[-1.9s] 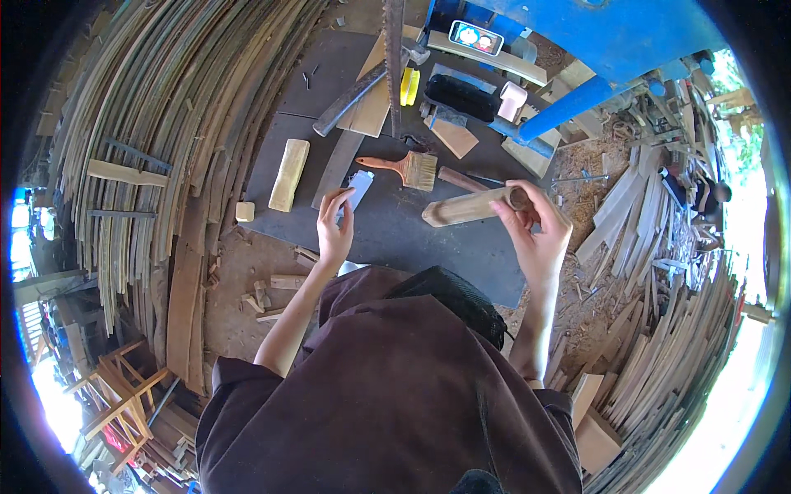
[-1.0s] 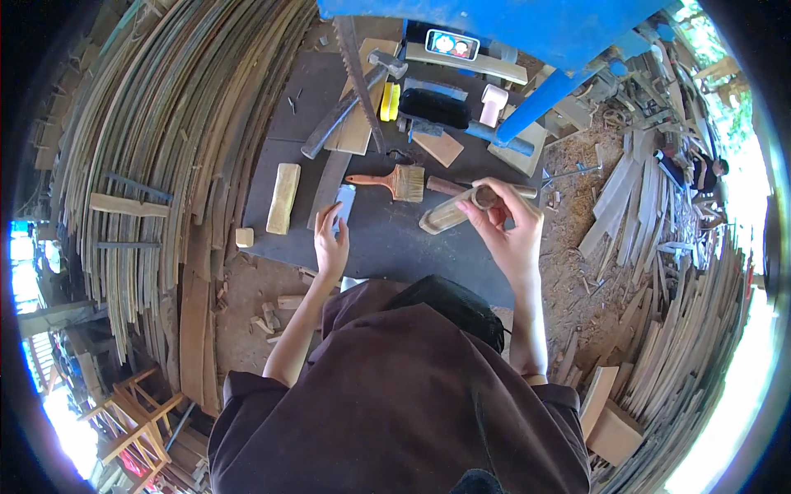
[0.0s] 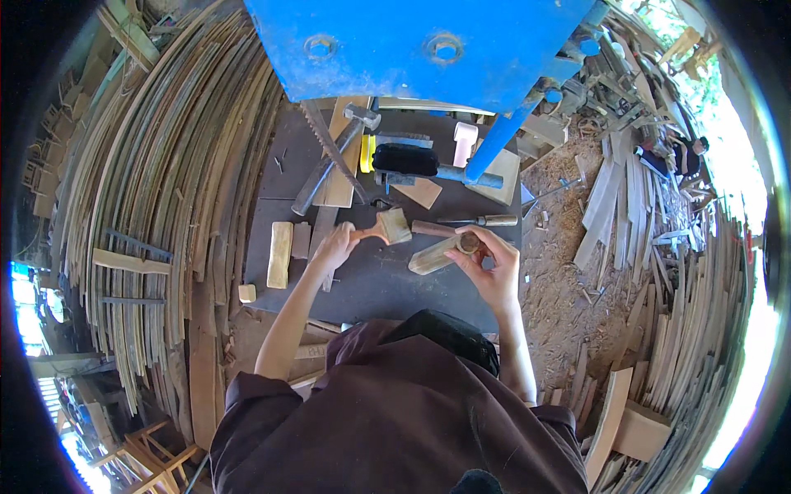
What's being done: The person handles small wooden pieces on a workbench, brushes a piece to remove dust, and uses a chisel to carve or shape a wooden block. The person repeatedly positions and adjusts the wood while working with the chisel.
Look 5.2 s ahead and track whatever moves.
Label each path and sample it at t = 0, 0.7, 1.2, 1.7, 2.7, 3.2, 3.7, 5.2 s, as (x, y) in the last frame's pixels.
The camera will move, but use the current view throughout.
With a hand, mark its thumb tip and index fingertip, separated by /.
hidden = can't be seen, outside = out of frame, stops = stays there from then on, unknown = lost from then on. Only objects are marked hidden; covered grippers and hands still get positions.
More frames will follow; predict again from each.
long wooden stick: (441, 254) (456, 237) (454, 237) (441, 245) (444, 253) hidden hidden (376, 251)
paintbrush with orange handle: (379, 228) (382, 240) (395, 246) (365, 244) (361, 233) (503, 235) (540, 274) (464, 263)
left hand: (354, 241)/(351, 231) (313, 219)/(336, 219) (377, 235)/(395, 238) (362, 239)/(367, 241) (361, 235)/(365, 232) (489, 278)/(504, 245) (465, 252)/(475, 228) (308, 239)/(311, 222)
right hand: (448, 254)/(461, 231) (451, 240)/(463, 219) (453, 240)/(463, 222) (457, 234)/(465, 218) (456, 252)/(465, 222) (467, 271)/(530, 223) (531, 286)/(541, 270) (450, 266)/(448, 256)

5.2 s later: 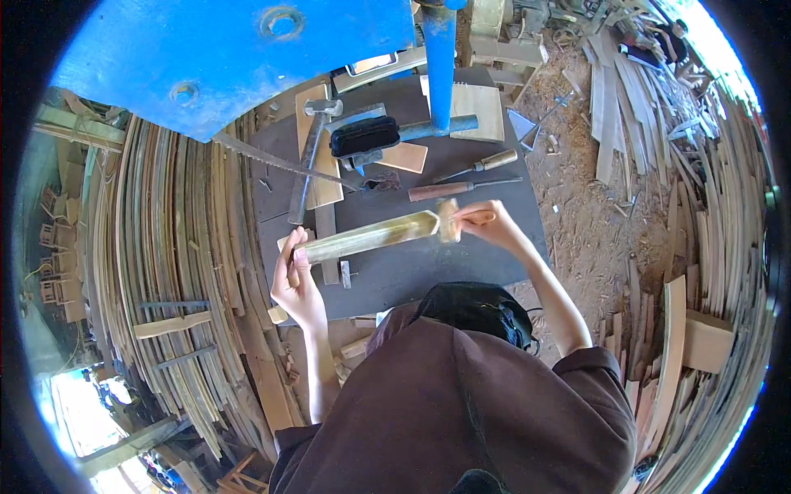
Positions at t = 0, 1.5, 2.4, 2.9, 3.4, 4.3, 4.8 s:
long wooden stick: (368, 237) (368, 251) (373, 259) (294, 303) (168, 250) (274, 169) (275, 160)
paintbrush with orange handle: (460, 220) (456, 228) (472, 219) (479, 214) (484, 213) (520, 242) (511, 240)
left hand: (297, 250)/(295, 232) (324, 252)/(328, 225) (350, 251)/(331, 220) (257, 305)/(258, 303) (116, 295)/(122, 290) (246, 220)/(258, 221) (267, 216)/(272, 225)
right hand: (457, 224)/(453, 214) (464, 216)/(460, 221) (480, 211)/(474, 211) (495, 208)/(486, 208) (502, 208)/(492, 209) (538, 243)/(528, 239) (529, 241)/(520, 237)

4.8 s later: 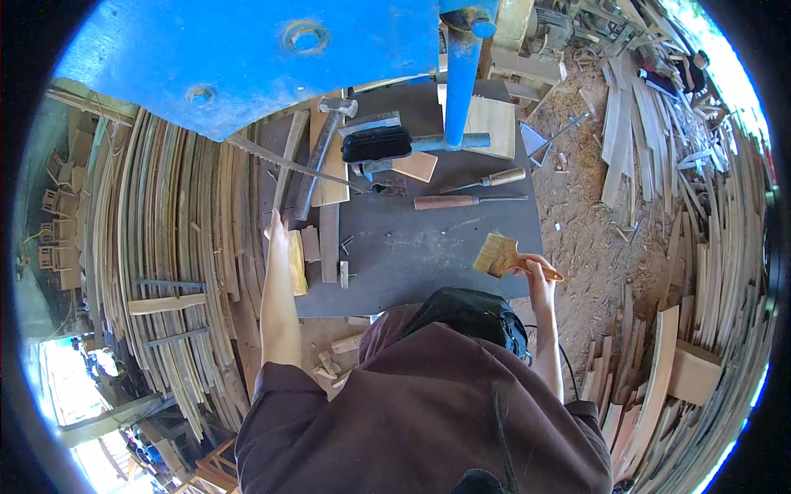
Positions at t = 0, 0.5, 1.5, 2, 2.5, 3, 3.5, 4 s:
paintbrush with orange handle: (510, 258) (526, 255) hidden hidden (510, 115) (526, 135) (539, 195) (477, 253)
flat square wooden block: (487, 127) (487, 127) (487, 127) (487, 127) (485, 132) (510, 135) (506, 190) (413, 239)
left hand: (273, 206)/(277, 215) (286, 213)/(276, 219) (302, 330)/(297, 320) (311, 311)/(309, 298) (315, 325)/(313, 317) (337, 291)/(338, 285) (355, 294)/(356, 282) (395, 266)/(387, 243)
right hand: (528, 261)/(520, 257) (553, 248)/(537, 249) (478, 146)/(503, 136) (490, 125)/(496, 118) (481, 108)/(481, 108) (486, 129)/(493, 123) (518, 186)/(520, 184) (417, 268)/(426, 255)

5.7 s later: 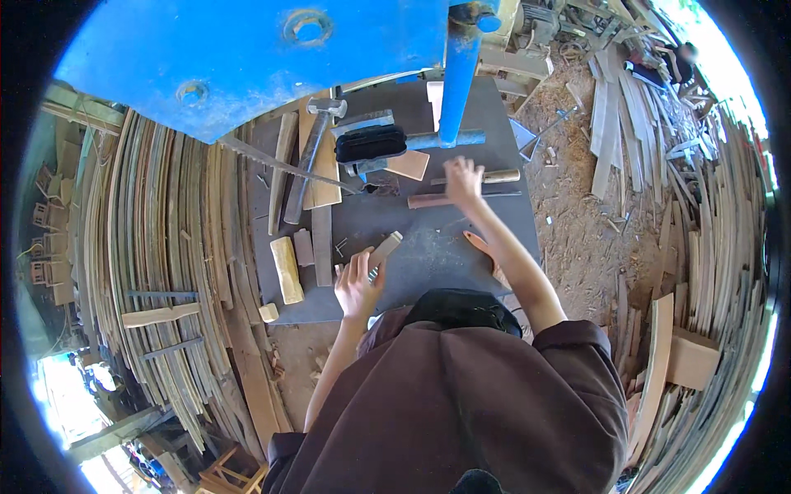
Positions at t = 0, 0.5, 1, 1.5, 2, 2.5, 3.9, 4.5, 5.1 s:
flat square wooden block: (381, 253) (378, 250) (379, 250) (381, 254) (386, 259) (385, 259) (387, 271) (391, 277) (392, 283)
chisel with pale wooden handle: (491, 178) (483, 181) (466, 220) (461, 229) (459, 230) (465, 231) (467, 237) (416, 287) (422, 266)
left hand: (380, 261)/(370, 251) (377, 257)/(366, 248) (378, 262)/(365, 253) (382, 265)/(372, 253) (386, 276)/(371, 267) (384, 273)/(371, 266) (392, 292)/(391, 269) (407, 292)/(397, 268) (409, 306)/(403, 279)
right hand: (454, 181)/(448, 167) (497, 190)/(498, 179) (475, 216)/(476, 211) (452, 238)/(462, 235) (459, 239)/(467, 227) (468, 241)/(475, 231) (461, 246)/(470, 246) (447, 310)/(467, 310) (447, 292)/(466, 290)

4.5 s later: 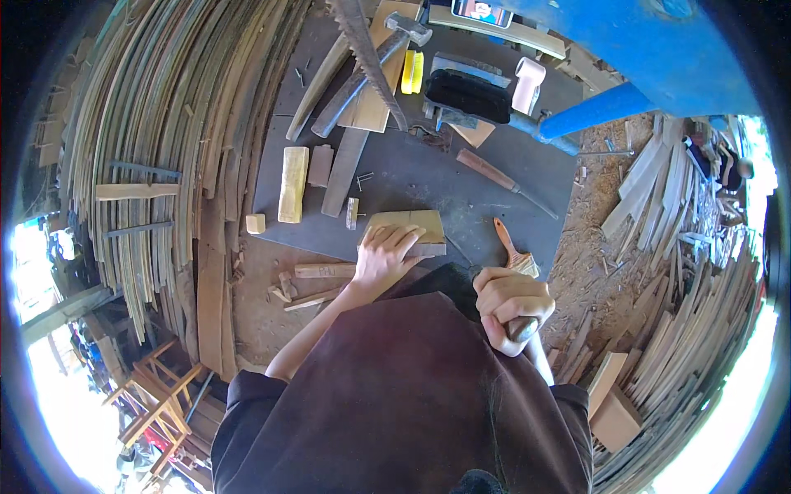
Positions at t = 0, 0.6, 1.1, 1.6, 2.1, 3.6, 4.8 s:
chisel with pale wooden handle: (501, 305) (506, 284) (490, 246) (493, 240) (493, 242) (485, 222) (516, 252)
right hand: (486, 315)/(504, 323) (488, 293)/(506, 299) (477, 256)/(495, 266) (479, 241)/(493, 252) (474, 244)/(492, 252) (470, 227)/(483, 236) (501, 258)/(520, 266)

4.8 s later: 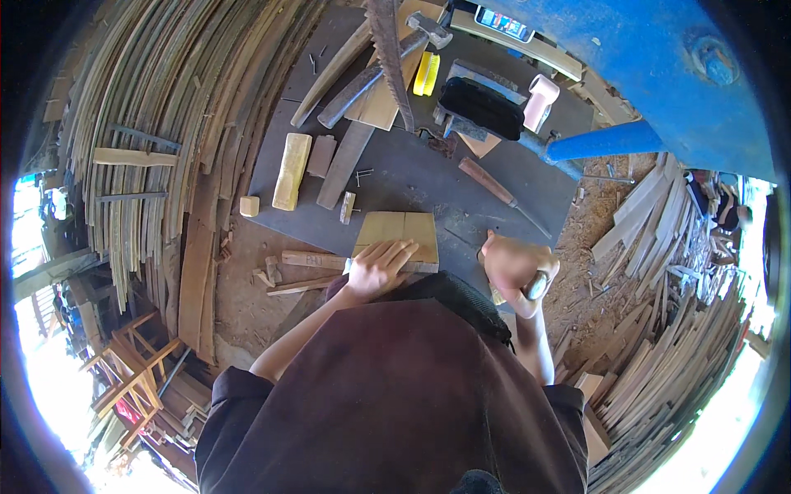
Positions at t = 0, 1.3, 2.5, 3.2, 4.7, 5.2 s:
flat square wooden block: (397, 241) (399, 241) (402, 239) (408, 244) (409, 254) (409, 253)
chisel with pale wooden handle: (509, 270) (501, 301) (478, 334) (505, 316) (487, 258) (495, 236)
left hand: (403, 273)/(415, 245) (401, 274)/(415, 245) (415, 261)/(418, 237) (426, 259)/(421, 239) (420, 286)/(428, 254) (421, 285)/(428, 252)
right hand: (494, 274)/(511, 284) (486, 310)/(500, 315) (463, 361)/(476, 367) (490, 328)/(505, 336) (475, 260)/(486, 271) (480, 230)/(491, 245)

